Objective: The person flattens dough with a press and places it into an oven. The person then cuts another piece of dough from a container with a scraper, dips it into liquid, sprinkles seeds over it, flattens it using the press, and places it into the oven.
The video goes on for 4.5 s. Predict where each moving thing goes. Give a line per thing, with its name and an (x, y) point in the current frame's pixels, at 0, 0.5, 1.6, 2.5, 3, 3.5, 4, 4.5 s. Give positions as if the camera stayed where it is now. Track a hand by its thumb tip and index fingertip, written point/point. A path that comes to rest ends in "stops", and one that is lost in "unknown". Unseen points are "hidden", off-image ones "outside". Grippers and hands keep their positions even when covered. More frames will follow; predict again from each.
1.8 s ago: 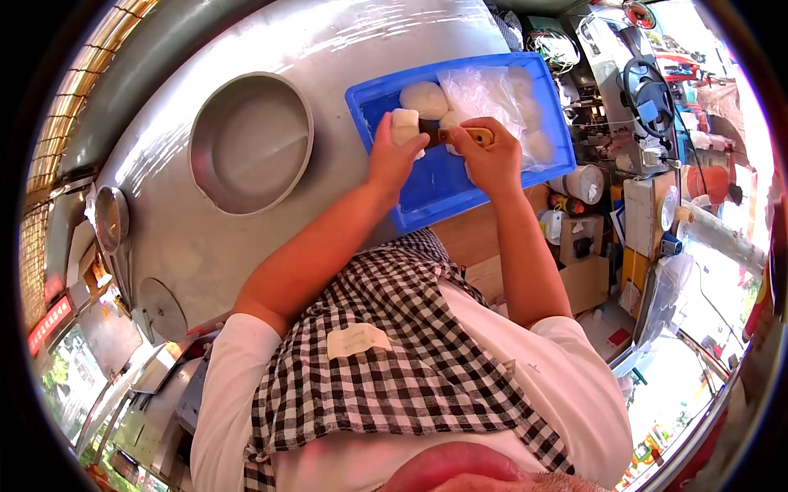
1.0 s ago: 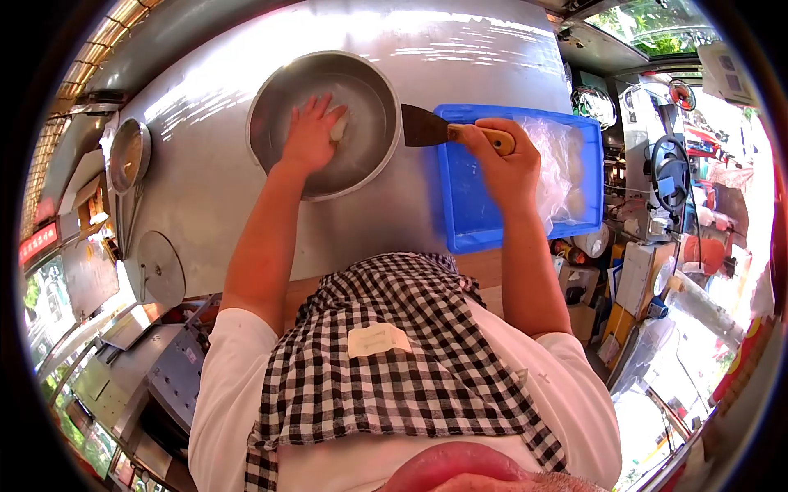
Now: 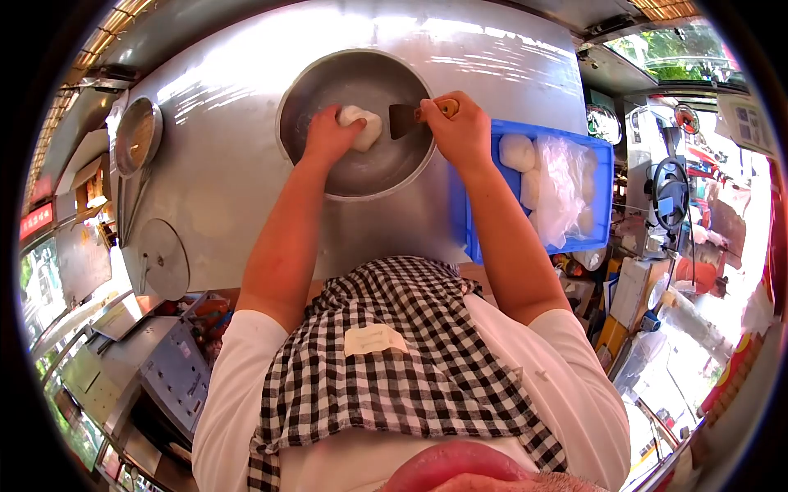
piece of white dough: (361, 127) (364, 137) (231, 184) (223, 194) (232, 199) (235, 187) (222, 191) (225, 196)
metal scraper with wooden handle: (419, 116) (408, 123) (390, 133) (253, 159) (267, 155) stops
left hand: (363, 122)/(339, 108) (357, 108)/(366, 122) (230, 180)/(210, 170) (209, 193)/(193, 171) (207, 187)/(210, 185) (182, 195)/(182, 190) stops
right hand: (423, 103)/(434, 107) (415, 113)/(426, 118) (394, 132)/(404, 132) (240, 195)/(232, 179) (216, 208)/(209, 181) (202, 219)/(195, 188) (182, 230)/(182, 204) (190, 185)/(194, 192)

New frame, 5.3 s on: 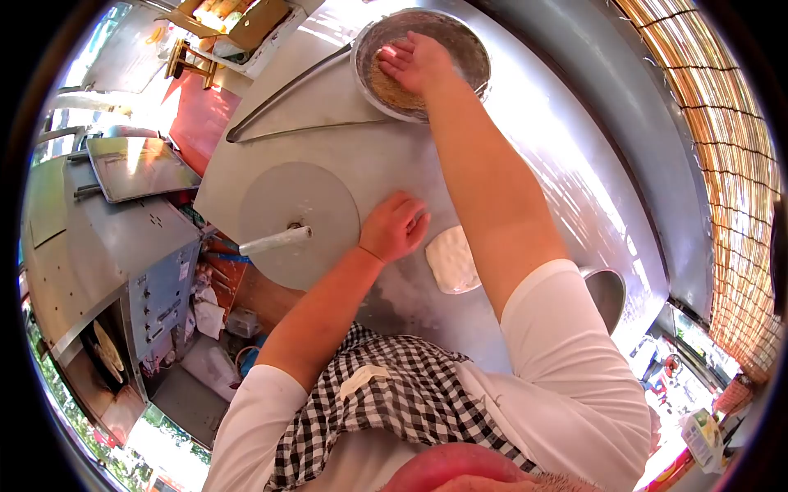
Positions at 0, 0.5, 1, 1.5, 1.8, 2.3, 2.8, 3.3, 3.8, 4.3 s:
left hand: (424, 216)/(423, 208) (427, 215)/(424, 210) (427, 213)/(425, 208) (478, 253)/(482, 236) (489, 271)/(499, 236) (474, 292)/(497, 268) (437, 320)/(455, 287) (388, 302)/(397, 280) (393, 285)/(398, 266) (443, 309)/(459, 282)
right hand: (410, 32)/(394, 42) (493, 221)/(472, 223) (514, 255)/(491, 248) (531, 284)/(504, 276) (541, 309)/(519, 300) (520, 316)/(502, 310) (501, 273)/(483, 264) (423, 275)/(448, 243) (405, 280)/(425, 244) (499, 275)/(503, 255)

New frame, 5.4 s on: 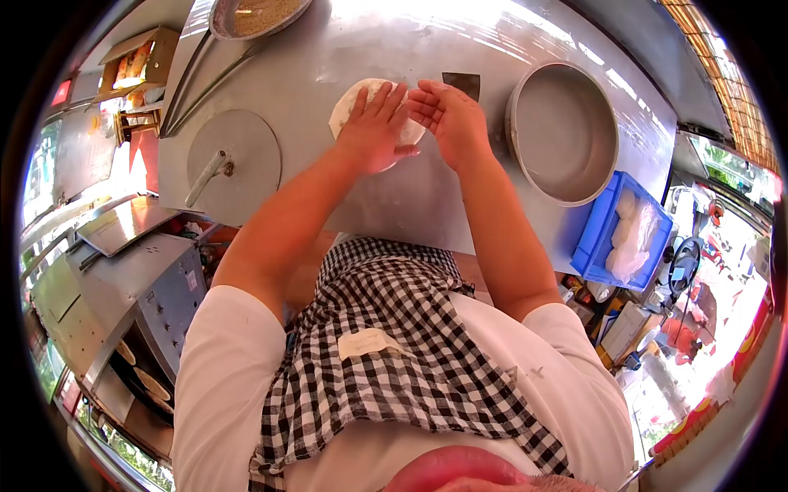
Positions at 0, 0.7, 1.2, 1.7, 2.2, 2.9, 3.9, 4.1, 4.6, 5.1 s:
round metal dough press with T-handle: (232, 167) (232, 167) (232, 167) (232, 167) (232, 167) (232, 167) (232, 167) (233, 167) (285, 134) (383, 132)
left hand: (414, 137)/(410, 90) (388, 176)/(388, 134) (413, 178)/(420, 134) (411, 151)/(418, 107) (381, 164)/(374, 120) (264, 174)/(243, 148) (228, 165)/(211, 148) (223, 165)/(212, 153) (279, 133)/(270, 115) (397, 133)/(405, 116)
right hand: (437, 82)/(420, 84) (424, 85)/(409, 87) (448, 94)/(438, 95) (464, 110)/(453, 110) (429, 104)/(416, 106) (479, 77)/(470, 74) (398, 101)/(389, 106) (411, 97)/(414, 91) (453, 115)/(478, 95) (462, 130)/(479, 111)

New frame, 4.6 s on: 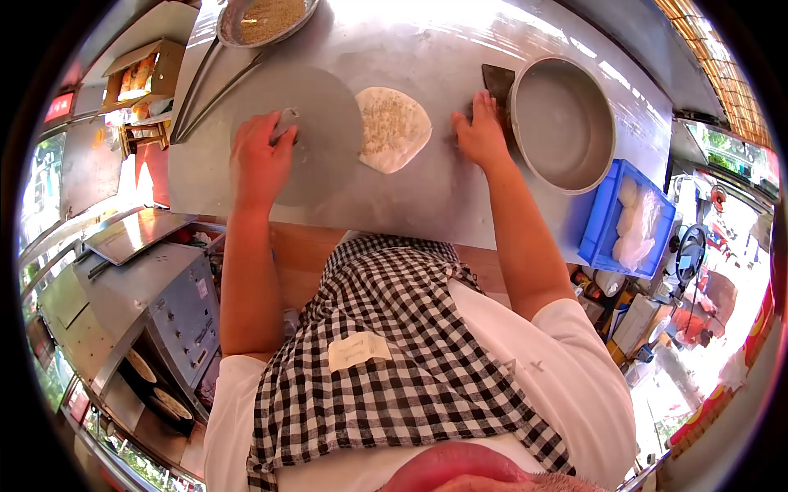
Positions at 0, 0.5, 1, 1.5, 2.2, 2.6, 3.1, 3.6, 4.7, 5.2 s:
round metal dough press with T-handle: (295, 135) (392, 132) (386, 129) (384, 122) stops
left hand: (292, 132)/(283, 115) (405, 130)/(411, 113) (358, 138)/(331, 105) (382, 111)/(366, 75) (378, 112)/(366, 76) (377, 107)/(368, 73) (372, 117)/(369, 86) (375, 107)/(369, 74) (377, 103)/(371, 70) (370, 114)/(372, 82)
right hand: (456, 112)/(478, 93) (465, 125)/(480, 107) (421, 123)/(426, 94) (390, 111)/(396, 82) (393, 108)/(402, 78) (396, 104)/(406, 73) (396, 108)/(408, 77) (398, 103)/(410, 75) (391, 101)/(403, 70) (393, 104)/(403, 74)

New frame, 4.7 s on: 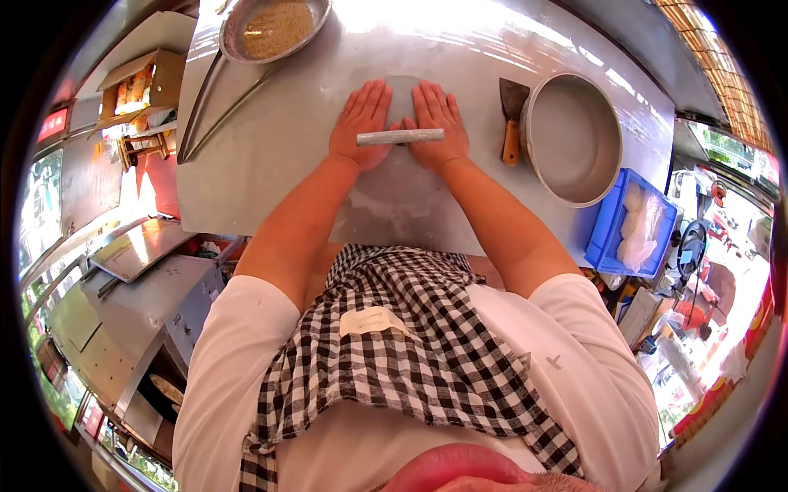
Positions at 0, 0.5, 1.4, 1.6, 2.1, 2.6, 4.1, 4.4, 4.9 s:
round metal dough press with T-handle: (400, 138) (400, 140) (401, 138) (401, 138) (399, 137) (400, 138) (246, 187) (245, 195) (245, 195)
left hand: (394, 122)/(386, 87) (387, 132)/(388, 100) (389, 127)/(392, 96) (390, 124)/(392, 94) (335, 120)/(328, 96) (407, 137)/(400, 114) (233, 186)/(217, 173) (238, 189)/(210, 176) (280, 194)/(256, 179)
right hand: (407, 119)/(419, 87) (409, 122)/(418, 90) (414, 118)/(419, 90) (415, 116)/(420, 88) (419, 119)/(421, 92) (419, 126)/(422, 98) (432, 125)/(445, 109) (426, 123)/(435, 114) (427, 117)/(432, 117)

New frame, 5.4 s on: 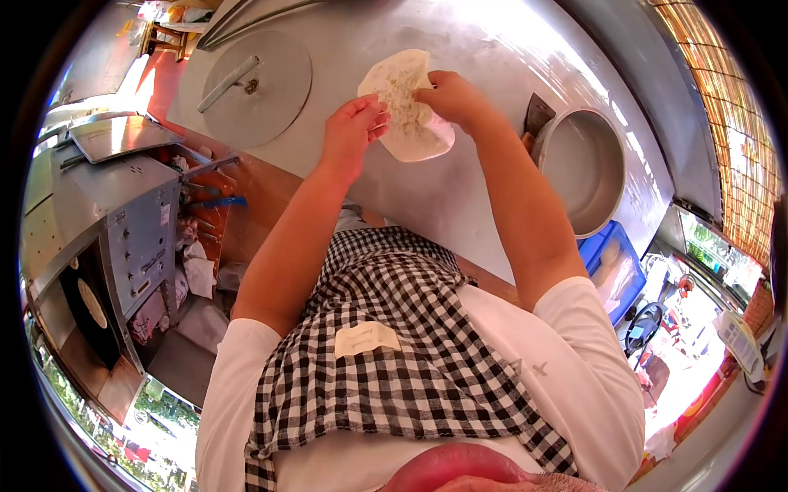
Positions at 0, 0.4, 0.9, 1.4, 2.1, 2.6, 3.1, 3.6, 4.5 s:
piece of white dough: (405, 106) (344, 151) (262, 213) (141, 310) (89, 361) (102, 332) (98, 334) (93, 333) (97, 317)
left hand: (376, 105)/(378, 99) (342, 139)/(353, 132) (287, 202)/(282, 198) (136, 308)/(136, 304) (83, 367)/(85, 368) (96, 328)/(87, 321) (91, 326)/(83, 317) (89, 323)/(81, 317) (83, 318)/(77, 320)
right hand: (412, 97)/(420, 95) (333, 198)/(344, 190) (265, 277)/(262, 258) (200, 321)/(195, 307) (119, 301)/(120, 292) (123, 326)/(122, 314) (123, 324)/(122, 311) (124, 315)/(123, 303) (124, 312)/(124, 300)

